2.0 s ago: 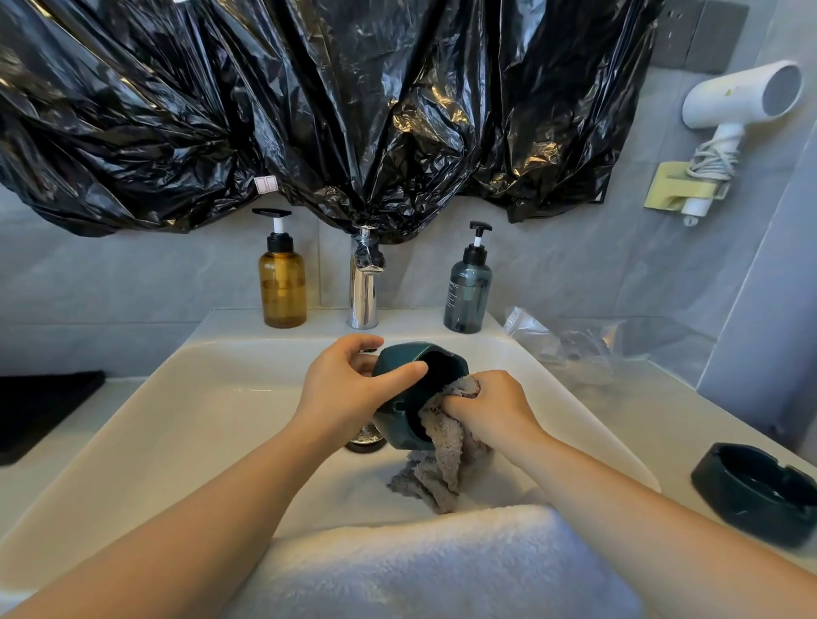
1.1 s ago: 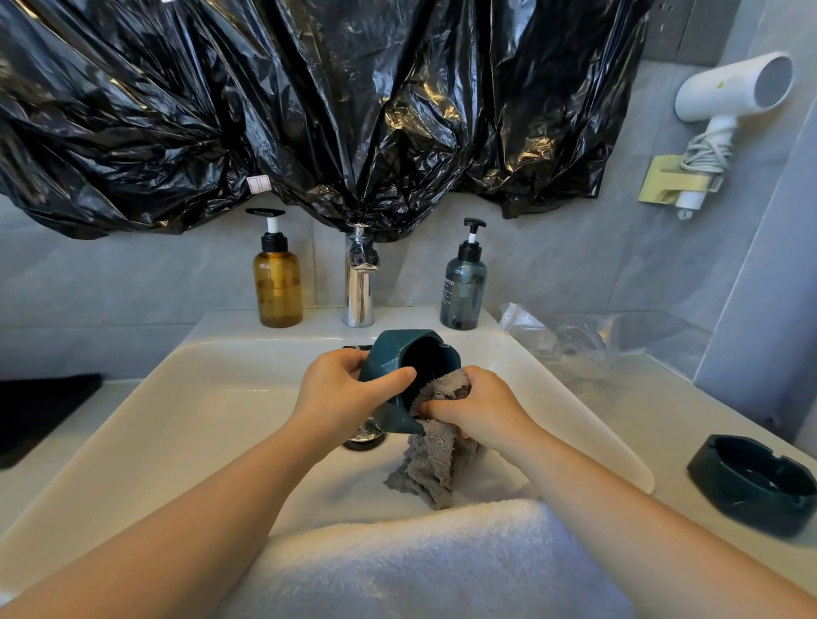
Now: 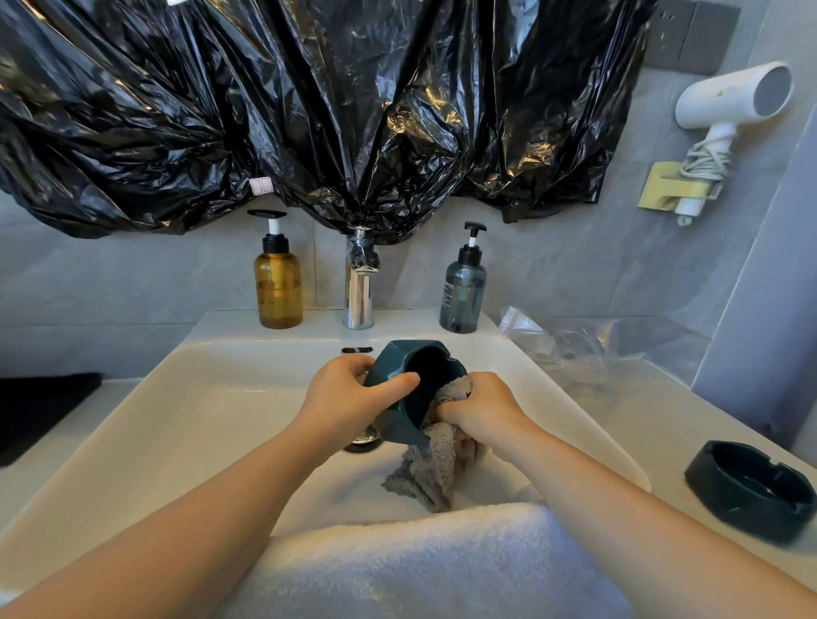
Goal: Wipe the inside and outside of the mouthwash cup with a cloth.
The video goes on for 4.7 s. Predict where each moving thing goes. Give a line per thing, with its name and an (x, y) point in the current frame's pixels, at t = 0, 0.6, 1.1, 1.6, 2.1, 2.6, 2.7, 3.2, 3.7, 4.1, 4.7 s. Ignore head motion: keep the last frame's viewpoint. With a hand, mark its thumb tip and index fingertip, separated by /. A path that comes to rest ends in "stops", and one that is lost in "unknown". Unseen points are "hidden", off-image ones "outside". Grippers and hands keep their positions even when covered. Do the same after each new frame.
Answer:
dark green faceted cup: (414, 383) (422, 374) (423, 367) (425, 359) (421, 379) (421, 372) (423, 372) (427, 367) (420, 375) (432, 355) (427, 364)
left hand: (418, 373)/(395, 369) (421, 400)/(410, 360) (420, 395)/(410, 365) (434, 406)/(407, 365) (426, 390)/(404, 366) (421, 400)/(410, 374) (422, 403)/(414, 375) (433, 404)/(406, 359) (412, 406)/(412, 372) (432, 405)/(412, 356) (428, 381)/(404, 347)
right hand: (436, 412)/(440, 403) (452, 378)/(458, 385) (439, 387)/(450, 385) (450, 379)/(454, 383) (454, 380)/(457, 379) (449, 381)/(454, 387) (457, 375)/(460, 382) (464, 379)/(474, 391) (454, 375)/(457, 376) (452, 379)/(461, 388) (455, 384)/(464, 391)

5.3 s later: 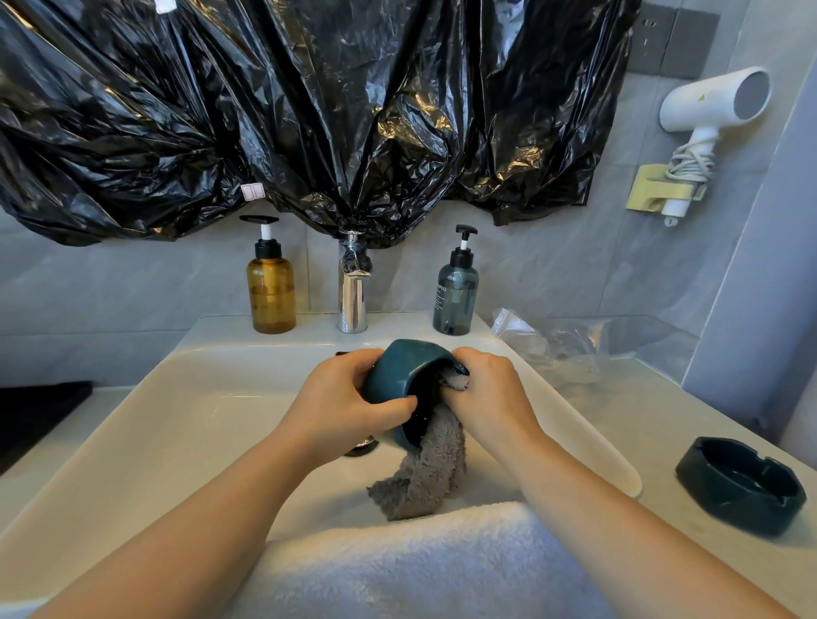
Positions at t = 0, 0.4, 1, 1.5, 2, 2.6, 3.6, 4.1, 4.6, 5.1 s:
dark green faceted cup: (410, 383) (417, 365) (420, 358) (409, 382) (415, 387) (411, 393) (381, 393) (388, 390) (389, 399) (388, 404)
gray cloth: (431, 459) (430, 452) (431, 442) (429, 454) (438, 456) (439, 456) (429, 427) (428, 437) (428, 458) (424, 467)
left hand: (419, 404)/(414, 363) (422, 389)/(406, 371) (416, 386)/(399, 364) (410, 371)/(386, 370) (420, 393)/(396, 388) (419, 393)/(407, 376) (374, 352)/(367, 377) (377, 354)/(374, 370) (386, 358)/(383, 373) (391, 362)/(388, 371)
right hand: (446, 377)/(442, 376) (443, 381)/(453, 388) (447, 374)/(458, 385) (442, 380)/(442, 384) (448, 371)/(447, 364) (444, 380)/(441, 371) (437, 358)/(441, 346) (416, 388)/(409, 352) (411, 398)/(399, 384) (412, 401)/(402, 382)

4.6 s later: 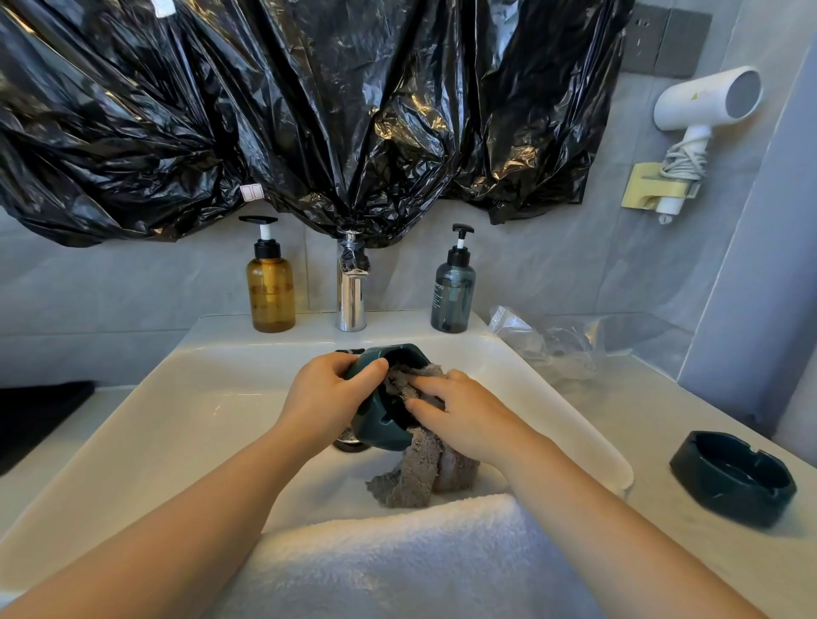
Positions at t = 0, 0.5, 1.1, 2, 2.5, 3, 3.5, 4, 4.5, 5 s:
dark green faceted cup: (387, 396) (386, 401) (388, 391) (385, 378) (386, 387) (378, 379) (374, 376) (372, 380) (378, 379) (382, 379)
gray cloth: (425, 453) (422, 462) (425, 451) (418, 427) (425, 439) (419, 431) (409, 404) (408, 403) (413, 404) (419, 427)
left hand: (383, 355)/(381, 370) (388, 359)/(386, 368) (379, 353)/(376, 364) (379, 356)/(379, 369) (376, 348)/(374, 370) (362, 342)/(362, 370) (362, 344)/(362, 368) (360, 345)/(361, 369) (370, 349)/(374, 370) (369, 349)/(366, 370)
right hand: (408, 395)/(397, 381) (409, 397)/(400, 379) (417, 380)/(413, 381) (412, 372)/(395, 352) (413, 380)/(392, 357) (417, 374)/(405, 364) (368, 423)/(386, 365) (371, 410)/(378, 362) (374, 416)/(369, 354) (383, 415)/(366, 389)

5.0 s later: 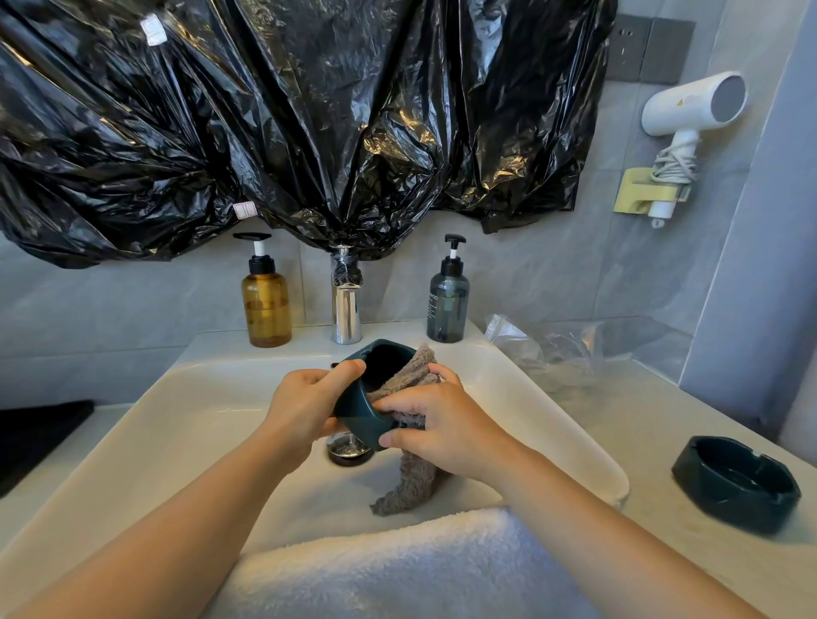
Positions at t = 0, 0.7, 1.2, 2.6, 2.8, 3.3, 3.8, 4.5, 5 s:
dark green faceted cup: (375, 392) (374, 397) (375, 394) (395, 372) (415, 379) (414, 401) (384, 403) (385, 416) (382, 437)
gray cloth: (412, 440) (407, 436) (412, 465) (459, 450) (466, 453) (474, 464) (461, 451) (456, 428) (447, 445)
left hand: (362, 362)/(360, 383) (368, 365)/(372, 388) (363, 363)/(362, 387) (358, 346)/(365, 358) (372, 348)/(376, 355) (399, 413)/(403, 409) (382, 370)/(384, 392) (384, 380)/(387, 399) (395, 393)/(399, 409)
right hand: (376, 429)/(359, 403) (365, 435)/(371, 381) (363, 442)/(406, 442) (432, 346)/(434, 353) (448, 347)/(445, 358) (447, 369)/(447, 392) (446, 365)/(433, 400) (438, 352)/(426, 340) (400, 375)/(396, 378)

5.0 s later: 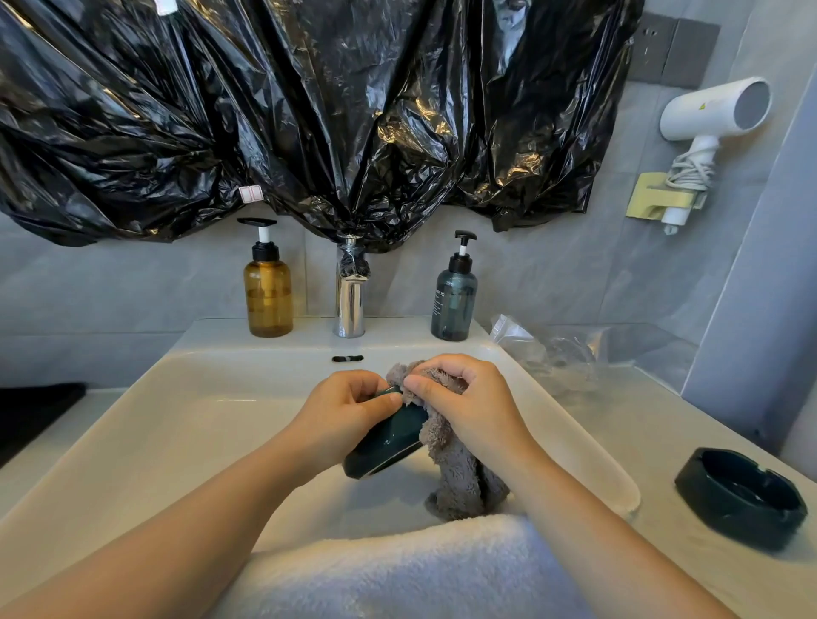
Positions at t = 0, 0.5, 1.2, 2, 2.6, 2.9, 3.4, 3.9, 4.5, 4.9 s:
dark green faceted cup: (386, 435) (383, 426) (387, 410) (390, 451) (385, 437) (374, 428) (387, 422) (393, 421) (391, 441) (399, 424)
left hand: (400, 390)/(404, 407) (391, 387)/(393, 403) (384, 371)/(385, 391) (405, 402)/(409, 414) (389, 400)/(401, 409) (382, 392)/(388, 404) (390, 395)/(398, 402) (393, 397)/(403, 402) (414, 397)/(412, 411) (396, 401)/(412, 408)
right hand: (407, 372)/(403, 375) (406, 382)/(407, 385) (429, 360)/(419, 363) (420, 378)/(403, 385) (423, 375)/(408, 394) (410, 378)/(395, 373) (418, 371)/(413, 363) (426, 365)/(417, 364) (424, 372)/(411, 375) (434, 365)/(423, 364)

